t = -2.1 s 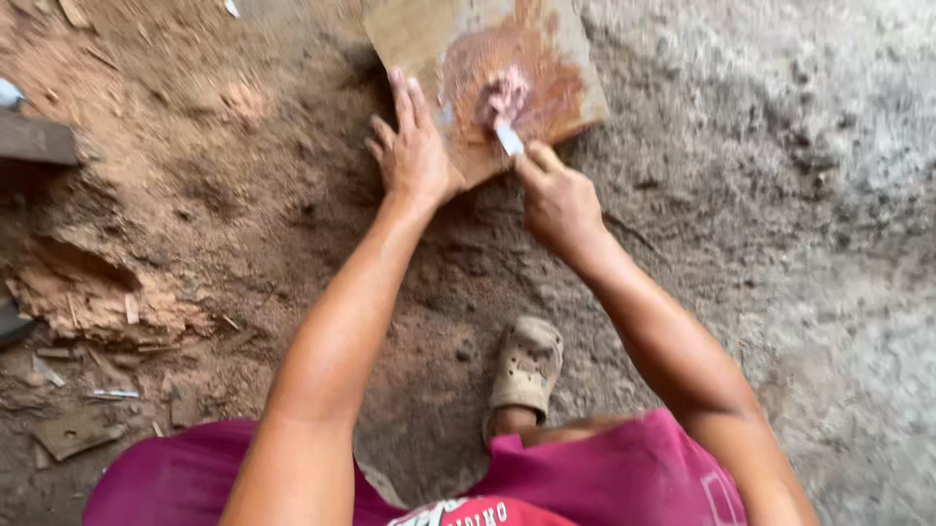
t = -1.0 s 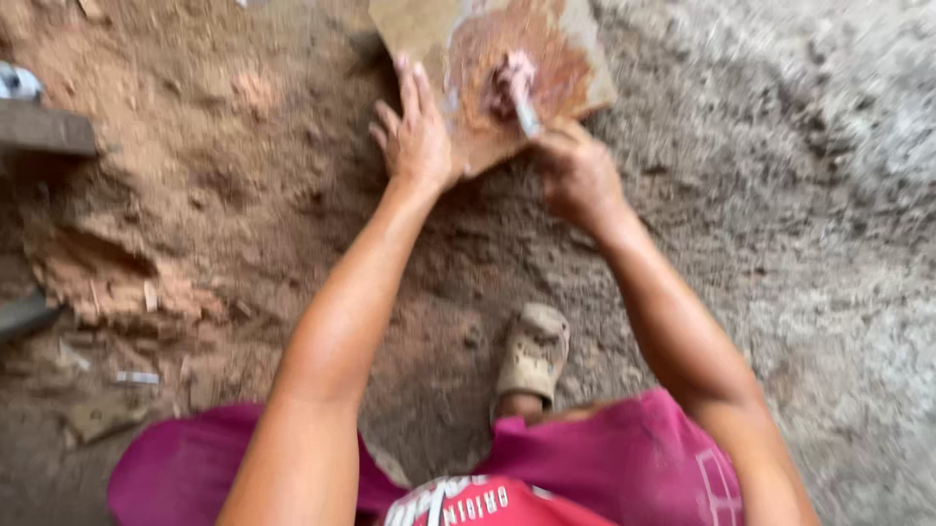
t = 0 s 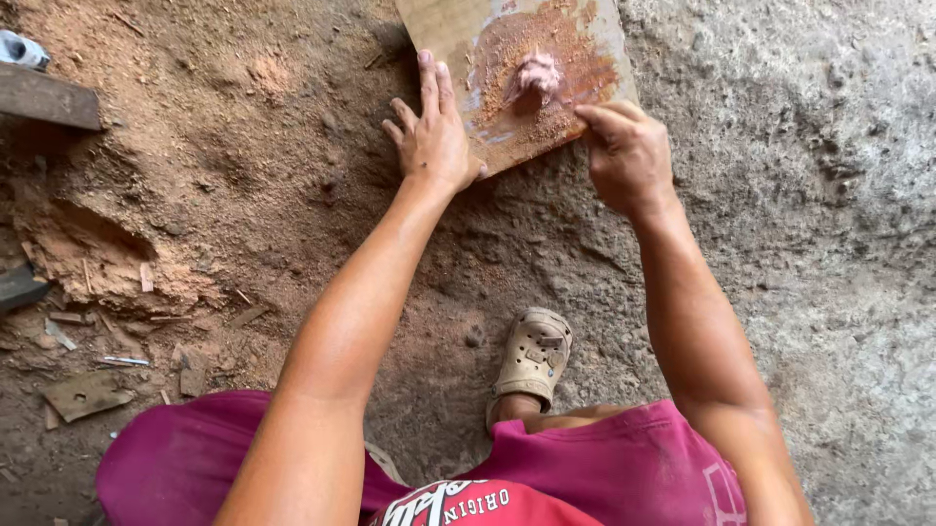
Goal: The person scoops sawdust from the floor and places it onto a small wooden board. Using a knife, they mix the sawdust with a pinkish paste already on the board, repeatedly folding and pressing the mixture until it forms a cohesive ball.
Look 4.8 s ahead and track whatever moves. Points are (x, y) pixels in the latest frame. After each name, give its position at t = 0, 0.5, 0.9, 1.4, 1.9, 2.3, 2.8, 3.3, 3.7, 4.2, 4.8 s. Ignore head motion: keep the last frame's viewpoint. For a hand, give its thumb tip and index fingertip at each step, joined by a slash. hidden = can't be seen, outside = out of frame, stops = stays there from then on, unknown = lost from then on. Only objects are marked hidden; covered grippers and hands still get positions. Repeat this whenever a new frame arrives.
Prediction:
stained wooden board: (516, 56) (519, 51) (517, 49) (517, 45) (515, 58) (521, 47) (514, 36) (518, 62) (518, 43) (521, 50) (515, 61)
knife with dark handle: (581, 111) (509, 133) (549, 123) (600, 112) (581, 117) (589, 88) (554, 120) (572, 104) (551, 107) (568, 96) (549, 114)
lump of pink paste: (537, 77) (536, 69) (538, 62) (543, 62) (538, 74) (540, 64) (534, 56) (534, 81) (533, 59) (540, 74) (532, 78)
left hand: (448, 135)/(436, 54) (451, 141)/(433, 53) (477, 164)/(432, 63) (464, 141)/(433, 52) (455, 135)/(433, 51) (469, 142)/(436, 44) (471, 142)/(431, 54) (466, 139)/(435, 54) (442, 134)/(434, 48) (453, 143)/(435, 55) (479, 151)/(432, 48)
right hand: (586, 121)/(577, 111) (530, 151)/(518, 128) (583, 142)/(566, 126) (606, 118)/(595, 109) (600, 124)/(582, 127) (604, 109)/(585, 92) (580, 142)/(558, 113) (578, 137)/(570, 121) (573, 132)/(557, 117) (583, 128)/(563, 112) (568, 139)/(552, 126)

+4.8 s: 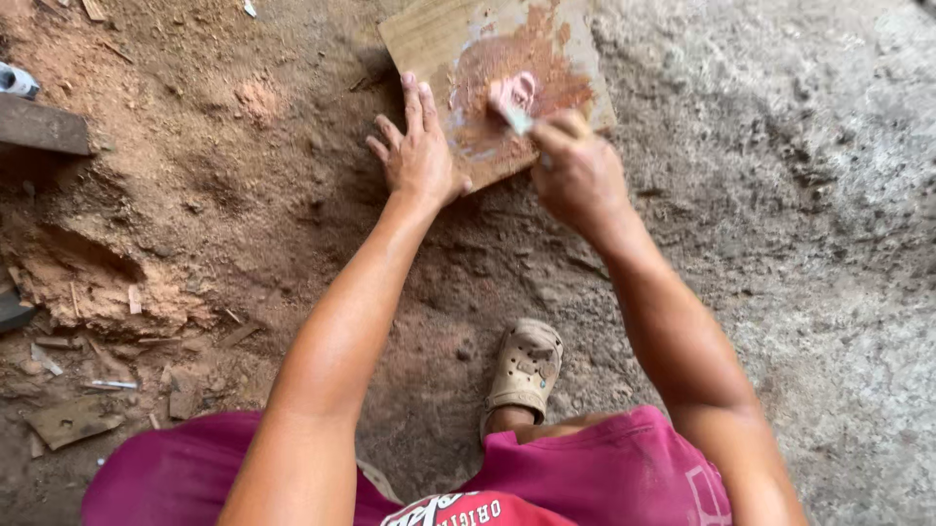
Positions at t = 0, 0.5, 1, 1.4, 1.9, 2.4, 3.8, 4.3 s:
stained wooden board: (496, 79) (504, 73) (500, 66) (500, 83) (500, 58) (504, 69) (522, 110) (470, 176)
knife with dark handle: (529, 129) (532, 144) (530, 117) (556, 145) (569, 118) (556, 126) (644, 134) (556, 278)
lump of pink paste: (512, 95) (517, 96) (514, 80) (518, 102) (522, 77) (523, 86) (528, 105) (485, 185)
left hand: (465, 166)/(415, 68) (442, 131)/(422, 41) (431, 143)/(420, 71) (468, 175)/(419, 75) (466, 164)/(413, 65) (470, 175)/(420, 78) (457, 193)/(449, 178) (425, 267)/(428, 234)
right hand: (549, 152)/(532, 140) (562, 156)/(542, 136) (560, 142)/(544, 132) (555, 148)/(536, 134) (586, 128)/(579, 112) (570, 151)/(556, 130) (640, 166)/(647, 152) (566, 303)/(563, 284)

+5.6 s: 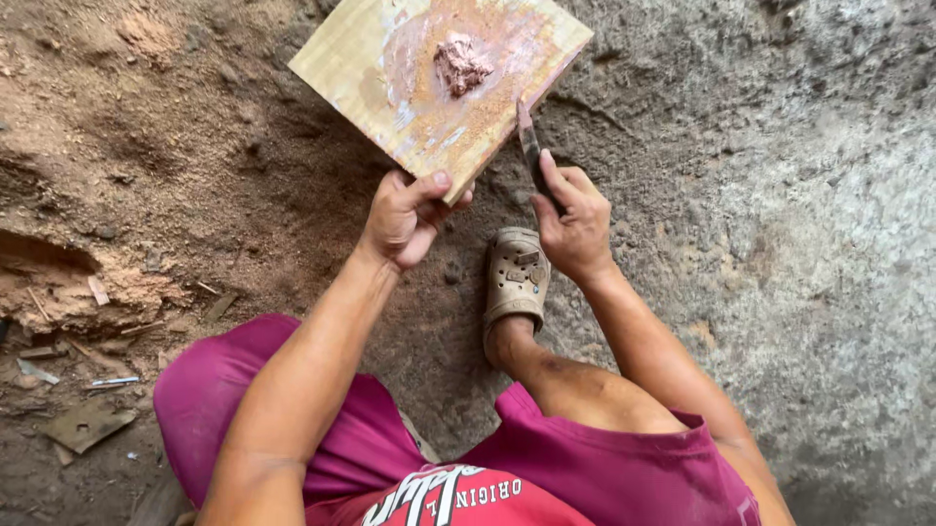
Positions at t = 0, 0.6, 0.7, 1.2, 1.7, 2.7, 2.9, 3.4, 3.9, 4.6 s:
stained wooden board: (440, 61) (442, 66) (442, 76) (446, 86) (441, 80) (440, 81) (446, 85) (440, 87) (421, 98) (420, 100)
knife with dark handle: (534, 158) (545, 120) (547, 142) (572, 185) (557, 187) (537, 214) (501, 188) (520, 201) (543, 188) (511, 205)
lump of pink paste: (462, 64) (460, 72) (460, 83) (461, 86) (457, 81) (456, 86) (463, 88) (458, 92) (448, 111) (449, 111)
left hand: (443, 180)/(456, 170) (441, 190)/(452, 172) (438, 191)/(448, 171) (441, 192)/(449, 169) (441, 193)/(450, 170) (440, 200)/(447, 174) (447, 205)/(453, 181) (438, 202)/(442, 176) (429, 207)/(431, 187) (432, 206)/(431, 184)
right hand: (536, 200)/(540, 158) (548, 168)/(543, 139) (549, 177)/(542, 150) (572, 209)/(579, 172) (561, 218)/(566, 181) (549, 224)/(536, 199) (525, 224)/(514, 203) (541, 230)/(532, 206) (560, 204)/(552, 179) (537, 225)/(525, 203)

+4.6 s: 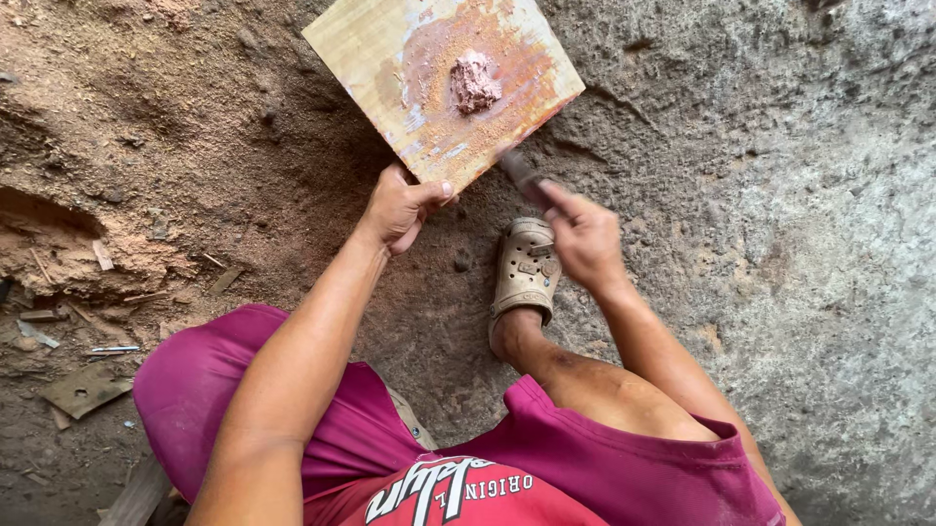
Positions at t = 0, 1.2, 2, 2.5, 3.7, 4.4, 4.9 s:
stained wooden board: (445, 67) (428, 96) (426, 106) (432, 100) (431, 101) (430, 106) (426, 110)
knife with dark handle: (531, 186) (493, 178) (496, 152) (485, 188) (486, 180) (481, 157) (504, 146)
lump of pink paste: (474, 82) (454, 133) (451, 140) (455, 140) (449, 143) (450, 141) (440, 150)
left hand: (449, 182)/(449, 159) (409, 214)/(408, 180) (410, 224)/(403, 191) (412, 212)/(408, 182) (402, 220)/(398, 190) (402, 227)/(399, 188) (395, 228)/(400, 195)
right hand: (556, 208)/(545, 184) (500, 193)/(499, 178) (504, 187)/(499, 170) (499, 190)/(489, 170) (501, 189)/(495, 174) (494, 179)/(488, 162) (522, 168)/(514, 158)

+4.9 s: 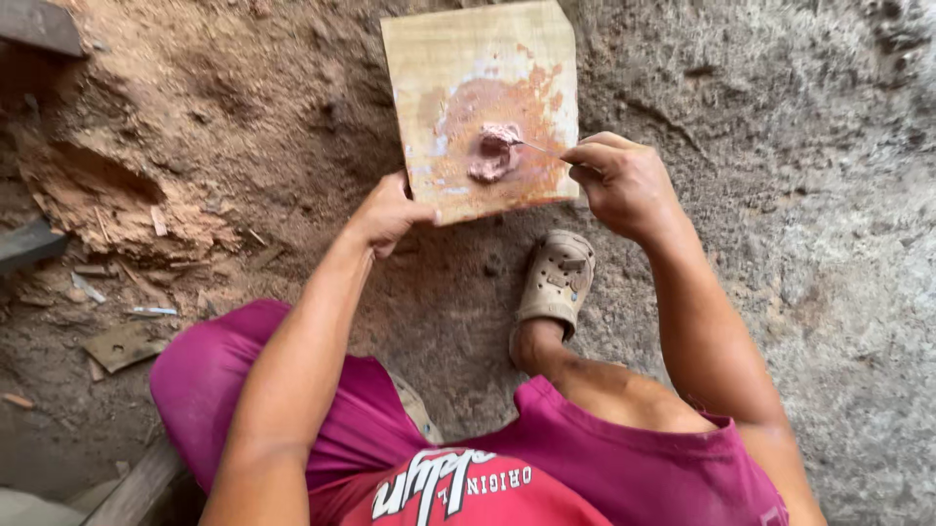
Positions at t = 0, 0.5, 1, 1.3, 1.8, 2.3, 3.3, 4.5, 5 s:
knife with dark handle: (559, 153) (562, 149) (561, 163) (582, 167) (572, 156) (579, 164) (568, 147) (579, 151) (547, 180)
lump of pink paste: (494, 150) (501, 147) (500, 145) (507, 143) (510, 140) (517, 146) (521, 133) (518, 132) (519, 141)
left hand: (439, 221)/(446, 190) (437, 216)/(442, 178) (440, 219)/(445, 180) (447, 222)/(456, 197) (450, 222)/(455, 179) (457, 221)/(463, 187) (461, 225)/(464, 195) (461, 224)/(464, 193) (457, 217)/(457, 187)
right hand: (574, 177)/(566, 167) (578, 160)/(571, 155) (564, 175)/(562, 167) (581, 189)/(569, 178) (593, 162)/(581, 162) (605, 167)/(599, 156) (580, 177)/(571, 162) (573, 191)/(555, 181) (563, 189)/(556, 175)

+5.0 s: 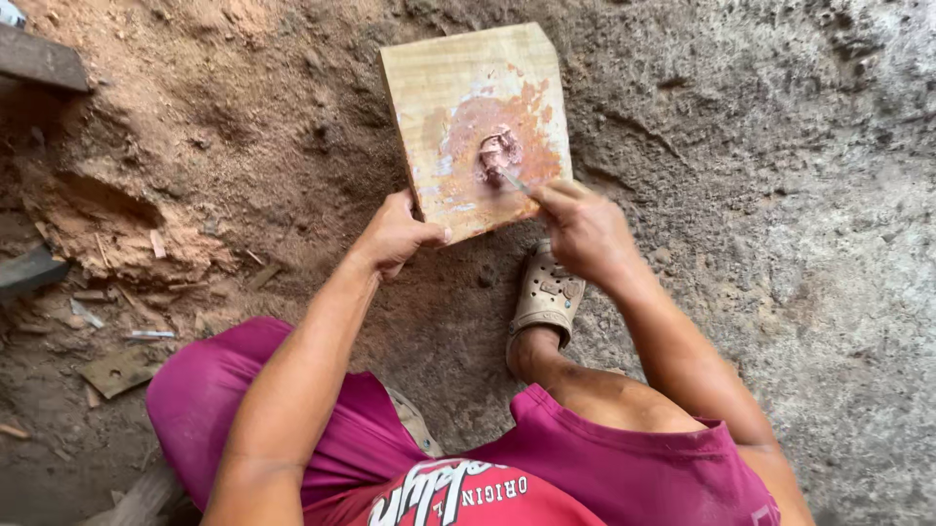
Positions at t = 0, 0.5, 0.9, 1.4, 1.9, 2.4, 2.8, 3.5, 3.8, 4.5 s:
knife with dark handle: (528, 190) (528, 178) (529, 191) (526, 198) (563, 179) (532, 202) (535, 183) (533, 168) (529, 202) (555, 185)
left hand: (445, 231)/(444, 203) (441, 228)/(445, 204) (438, 233)/(442, 208) (433, 226)/(439, 190) (439, 231)/(446, 189) (443, 237)/(447, 209) (442, 239)/(444, 208) (451, 241)/(455, 212) (455, 246)/(459, 222) (466, 239)/(475, 205)
right hand: (544, 197)/(536, 185) (555, 191)/(538, 175) (545, 207)/(533, 193) (548, 190)/(533, 172) (586, 170)/(578, 161) (551, 201)/(541, 190) (536, 208)/(529, 194) (540, 205)/(534, 191) (559, 216)/(550, 197) (567, 200)/(561, 178)

